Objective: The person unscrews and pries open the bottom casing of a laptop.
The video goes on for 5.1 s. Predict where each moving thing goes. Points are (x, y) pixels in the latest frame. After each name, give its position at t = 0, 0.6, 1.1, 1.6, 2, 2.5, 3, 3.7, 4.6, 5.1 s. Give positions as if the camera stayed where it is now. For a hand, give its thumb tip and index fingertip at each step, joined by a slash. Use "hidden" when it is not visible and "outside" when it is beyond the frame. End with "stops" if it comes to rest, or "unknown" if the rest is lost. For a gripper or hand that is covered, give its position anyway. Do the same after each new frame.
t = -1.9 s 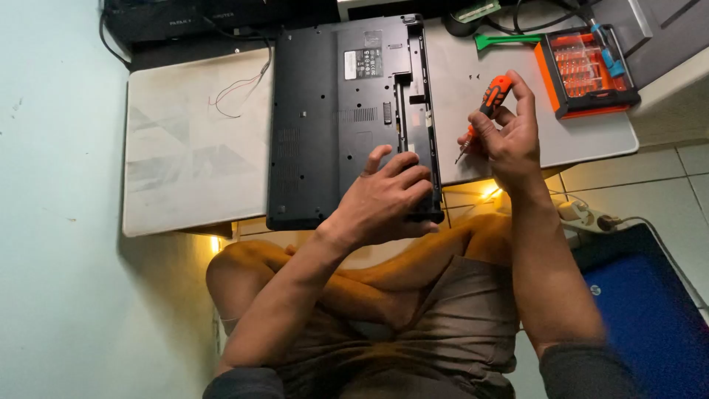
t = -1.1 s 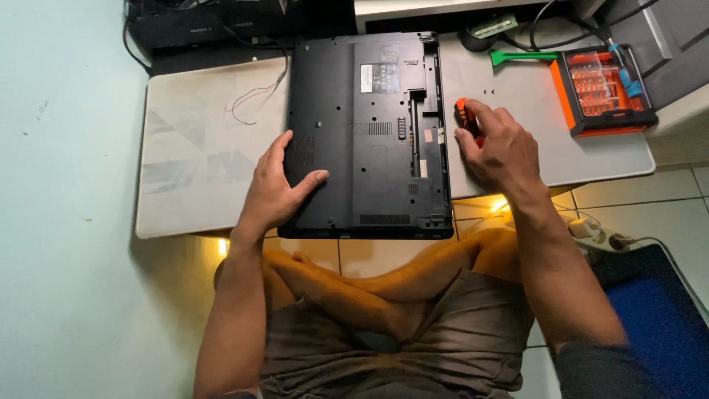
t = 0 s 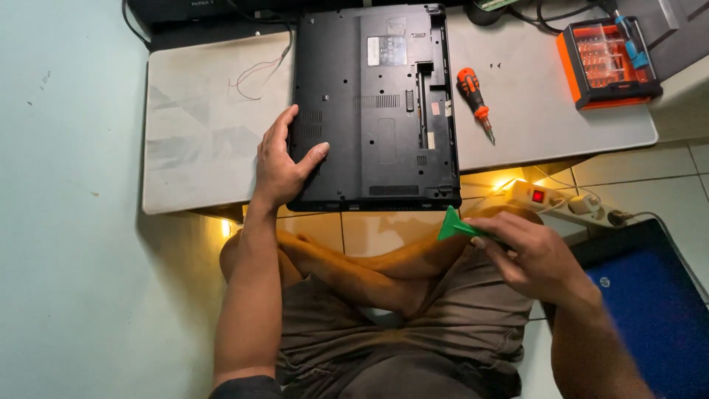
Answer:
green plastic pry tool: (470, 229) (469, 232) (438, 234) (436, 242) (422, 256) (407, 253) (400, 248) (401, 251) (528, 98) (547, 117)
left hand: (326, 148)/(294, 108) (326, 149)/(295, 108) (322, 149)/(295, 110) (325, 163)/(303, 124) (353, 224)/(337, 156) (356, 222)/(338, 155) (358, 220)/(339, 152) (360, 221)/(337, 155) (358, 224)/(331, 161) (347, 230)/(325, 166)
right hand: (480, 244)/(469, 219) (477, 245)/(466, 223) (446, 246)/(439, 228) (442, 252)/(439, 235) (425, 252)/(417, 238) (410, 248)/(398, 236) (408, 241)/(389, 232) (404, 245)/(387, 233) (521, 109)/(544, 89) (457, 178)/(463, 161)

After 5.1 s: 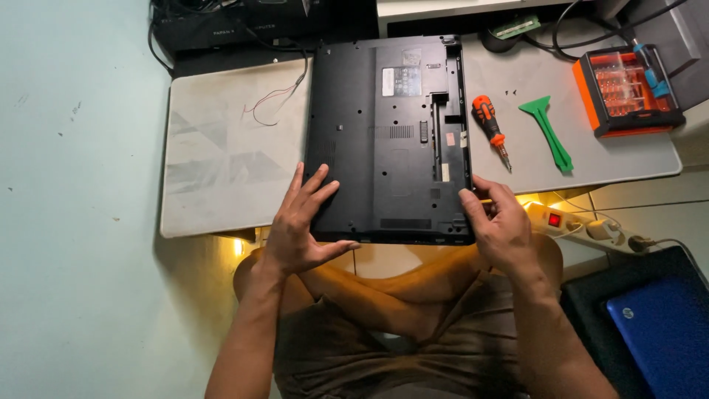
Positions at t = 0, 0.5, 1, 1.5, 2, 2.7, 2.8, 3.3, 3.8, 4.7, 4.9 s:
black laptop: (390, 140) (355, 164) (353, 163) (331, 193) (354, 160) (366, 145) stops
left hand: (355, 246)/(335, 184) (283, 261)/(240, 247) (318, 244)/(299, 222) (246, 238)/(216, 237) (266, 169)/(245, 153) (286, 152)/(254, 155) (283, 154)/(255, 153) (253, 149)/(259, 151) (257, 152)/(255, 146) stops
right hand: (465, 196)/(471, 179) (445, 122)/(458, 106) (392, 68)/(419, 59) (406, 122)/(442, 134) (441, 146)/(474, 153) (467, 129)/(484, 131) (490, 113)/(494, 121) (490, 90)/(493, 81) (493, 81)/(498, 82) (545, 90)/(552, 78) (538, 156)/(558, 137)

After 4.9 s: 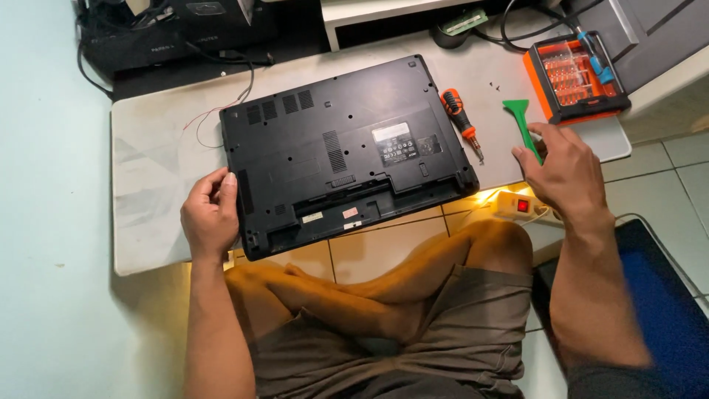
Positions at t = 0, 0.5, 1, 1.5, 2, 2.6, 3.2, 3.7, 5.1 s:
green plastic pry tool: (525, 132) (499, 145) stops
left hand: (230, 176)/(225, 170) (247, 184)/(218, 157) (278, 229)/(252, 158) (280, 224)/(252, 157) (280, 225)/(251, 157) (279, 226)/(253, 155) (276, 229)/(252, 160) (275, 233)/(251, 164) (266, 252)/(226, 196)
right hand: (514, 152)/(531, 132) (457, 169)/(469, 144) (339, 194)/(354, 164) (311, 202)/(318, 160) (321, 191)/(323, 146) (394, 64)/(413, 33) (420, 83)/(437, 63) (462, 188)/(468, 151) (458, 206)/(472, 168)

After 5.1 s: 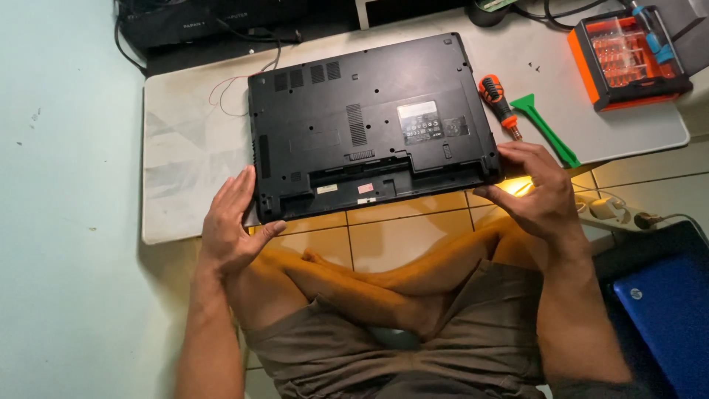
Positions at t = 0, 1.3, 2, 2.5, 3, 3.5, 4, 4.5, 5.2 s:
black laptop: (370, 126) (364, 143) (374, 148) (381, 155) (365, 140) (365, 143) (367, 141) (366, 141) (372, 144)
left hand: (286, 226)/(250, 169) (312, 179)/(279, 117) (342, 153)/(318, 96) (307, 111)/(299, 102) (317, 216)/(273, 155) (313, 246)/(256, 174) (314, 250)/(259, 178) (310, 248)/(259, 176) (274, 151)/(264, 146)
right hand: (480, 190)/(498, 151) (454, 175)/(457, 119) (405, 135)/(409, 79) (409, 105)/(412, 76) (449, 216)/(454, 147) (455, 220)/(470, 152) (456, 222)/(470, 145) (454, 220)/(473, 146) (456, 144)/(475, 117)

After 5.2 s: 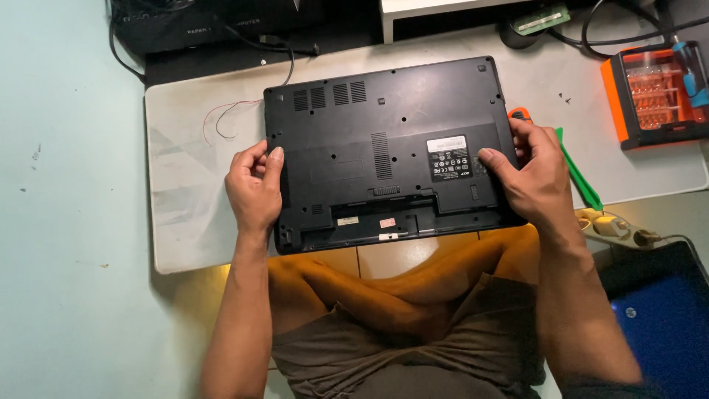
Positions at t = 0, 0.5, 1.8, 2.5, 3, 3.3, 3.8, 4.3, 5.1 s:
black laptop: (391, 153) (377, 154) (362, 175) (358, 173) (352, 181) (391, 176) (393, 147) (394, 145) (378, 157)
left hand: (280, 151)/(268, 143) (264, 129)/(256, 119) (304, 126)/(266, 94) (325, 187)/(268, 154) (316, 200)/(284, 156) (350, 184)/(330, 137) (364, 230)/(336, 153) (357, 273)/(338, 198) (345, 209)/(306, 141)
right hand: (483, 155)/(505, 124) (483, 182)/(494, 143) (497, 244)/(496, 230) (415, 165)/(405, 117) (413, 205)/(402, 158) (447, 207)/(450, 159) (460, 185)/(459, 136) (469, 198)/(463, 152) (474, 175)/(463, 139)

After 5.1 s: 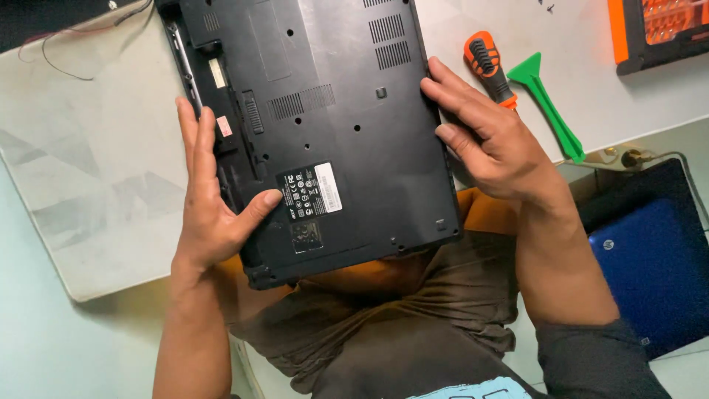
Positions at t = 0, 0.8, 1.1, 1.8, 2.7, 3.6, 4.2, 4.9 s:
orange and black screwdriver: (494, 78) (494, 78) (469, 78) (490, 180) (503, 147) (572, 137) (553, 127) (503, 186)
left hand: (280, 195)/(204, 112) (361, 255)/(318, 167) (367, 250)/(324, 164) (425, 229)/(427, 184) (469, 229)/(444, 193) (502, 19)/(508, 11) (501, 58)/(494, 23) (444, 216)/(456, 190)
right hand: (441, 132)/(424, 85) (463, 95)/(481, 51) (460, 86)/(478, 41) (479, 204)/(532, 142) (500, 159)/(544, 101) (572, 151)/(617, 112) (537, 153)/(618, 82) (478, 210)/(557, 158)

